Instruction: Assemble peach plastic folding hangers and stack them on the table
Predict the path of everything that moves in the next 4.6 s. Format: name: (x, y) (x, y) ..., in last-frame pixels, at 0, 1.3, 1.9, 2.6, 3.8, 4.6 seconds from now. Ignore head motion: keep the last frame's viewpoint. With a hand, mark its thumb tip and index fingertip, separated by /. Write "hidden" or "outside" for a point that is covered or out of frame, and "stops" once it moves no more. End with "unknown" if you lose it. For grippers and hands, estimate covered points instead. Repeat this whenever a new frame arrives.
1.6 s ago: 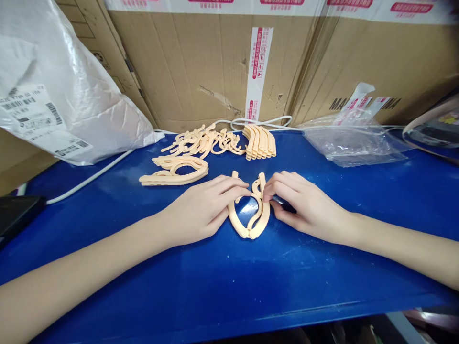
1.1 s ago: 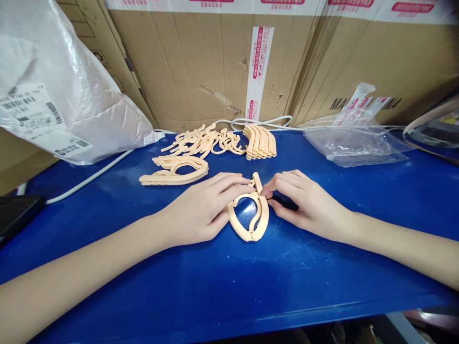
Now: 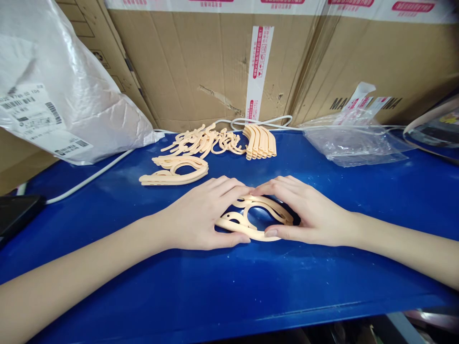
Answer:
assembled peach folding hanger: (255, 217) (253, 203) (184, 144) (176, 159) (177, 164) (178, 165)
left hand: (247, 239)/(255, 197) (247, 221)/(252, 179) (182, 159)/(187, 127) (171, 173)/(174, 150) (171, 176)/(176, 153) (170, 177)/(177, 151)
right hand: (265, 236)/(251, 200) (274, 183)/(281, 204) (270, 194)/(265, 194) (268, 205)/(256, 192) stops

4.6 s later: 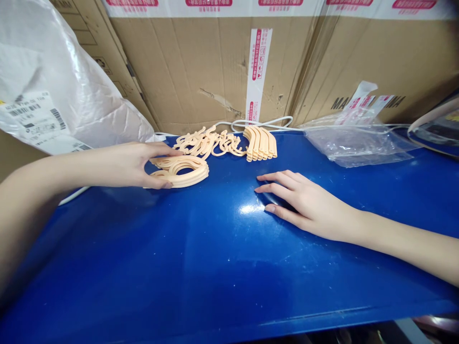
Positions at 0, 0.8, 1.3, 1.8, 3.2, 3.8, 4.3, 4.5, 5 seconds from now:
left hand: (171, 180)/(177, 154) (172, 181)/(178, 154) (155, 184)/(168, 149) (161, 180)/(164, 150) unknown
right hand: (268, 208)/(256, 194) (269, 209)/(256, 194) (268, 209)/(256, 194) (268, 209)/(256, 194) (267, 207)/(256, 193) (266, 139)/(265, 130) (249, 130)/(269, 120) (256, 127)/(270, 123) (257, 134)/(268, 124)

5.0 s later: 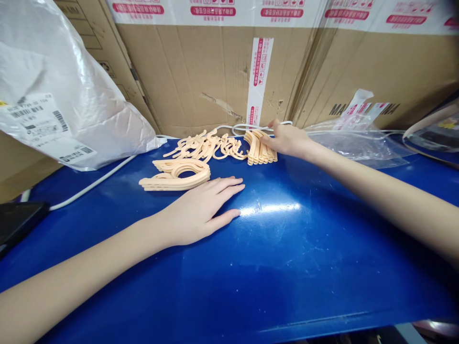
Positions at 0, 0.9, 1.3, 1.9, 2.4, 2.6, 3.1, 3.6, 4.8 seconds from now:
long peach hanger arm: hidden (265, 165) (261, 205) (261, 210) (263, 215) (263, 216) (264, 216) (267, 216) (268, 215)
long peach hanger arm: hidden (265, 160) (261, 199) (259, 201) (259, 206) (259, 207) (261, 208) (264, 207) (265, 206)
left hand: (240, 213)/(248, 190) (239, 211)/(242, 174) (242, 214)/(241, 195) (239, 213)/(240, 205) (238, 220)/(246, 212) (239, 221)/(248, 212) (239, 221)/(224, 220) (238, 220)/(224, 218) (243, 231)/(248, 199)
right hand: (259, 138)/(269, 129) (271, 170)/(261, 159) (265, 210)/(256, 200) (263, 207)/(256, 202) (265, 209)/(254, 206) (266, 209)/(255, 207) (265, 210)/(256, 208) (268, 168)/(267, 171) (236, 149)/(239, 153)

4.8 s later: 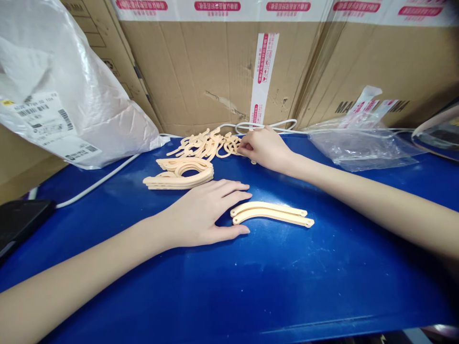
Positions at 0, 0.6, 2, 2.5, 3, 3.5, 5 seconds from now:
peach hanger hook: (231, 146) (230, 140) (243, 187) (242, 188) stops
left hand: (248, 231)/(253, 198) (248, 229)/(253, 199) (250, 227)/(252, 195) (251, 229)/(248, 196) (255, 235)/(247, 198) (208, 138)/(200, 142) (199, 143)/(194, 143)
right hand: (240, 147)/(243, 152) (243, 140)/(242, 143) (260, 187)/(255, 187) (261, 185)/(258, 186) (258, 187)/(257, 187) (260, 182)/(257, 184) (262, 181)/(258, 184)

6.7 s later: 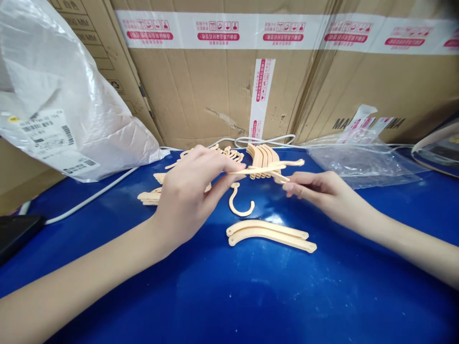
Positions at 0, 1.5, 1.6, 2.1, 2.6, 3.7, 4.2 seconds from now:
short notched peach hanger extension: (271, 167) (258, 211) (258, 211) (264, 227) (271, 199) (264, 199) (264, 199)
short notched peach hanger extension: (278, 177) (269, 198) (269, 198) (269, 198) (269, 198) (265, 204) (266, 202)
left hand: (238, 175)/(242, 177) (232, 209)/(242, 208) (232, 209)/(242, 208) (240, 222)/(247, 225) (247, 224)/(253, 192) (255, 246)/(249, 198) (253, 247)/(249, 199)
right hand: (283, 187)/(278, 195) (287, 193)/(279, 185) (289, 192)/(280, 184) (281, 218)/(273, 209) (292, 195)/(285, 192) (284, 199)/(273, 196) (285, 196)/(277, 189)

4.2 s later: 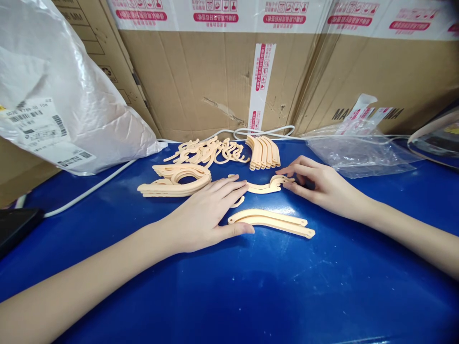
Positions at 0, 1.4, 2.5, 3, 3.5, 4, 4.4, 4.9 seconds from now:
long peach hanger arm: (273, 224) (273, 224) (273, 224) (273, 224) (273, 224) (275, 226) (277, 229) (284, 221)
peach hanger hook: (236, 204) (241, 203) (234, 173) (281, 250) (283, 183) (281, 181) stops
left hand: (255, 232)/(251, 188) (240, 201)/(248, 191) (222, 186)/(218, 189) (252, 254)/(250, 264) (253, 226)/(242, 221) (253, 232)/(239, 230) (254, 230)/(246, 231) (257, 226)/(246, 229)
right hand: (286, 184)/(278, 178) (287, 183)/(280, 179) (293, 184)/(281, 181) (289, 232)/(286, 247) (288, 189)/(288, 201) (285, 190)/(287, 201) (283, 192)/(284, 201) (282, 193)/(279, 198)

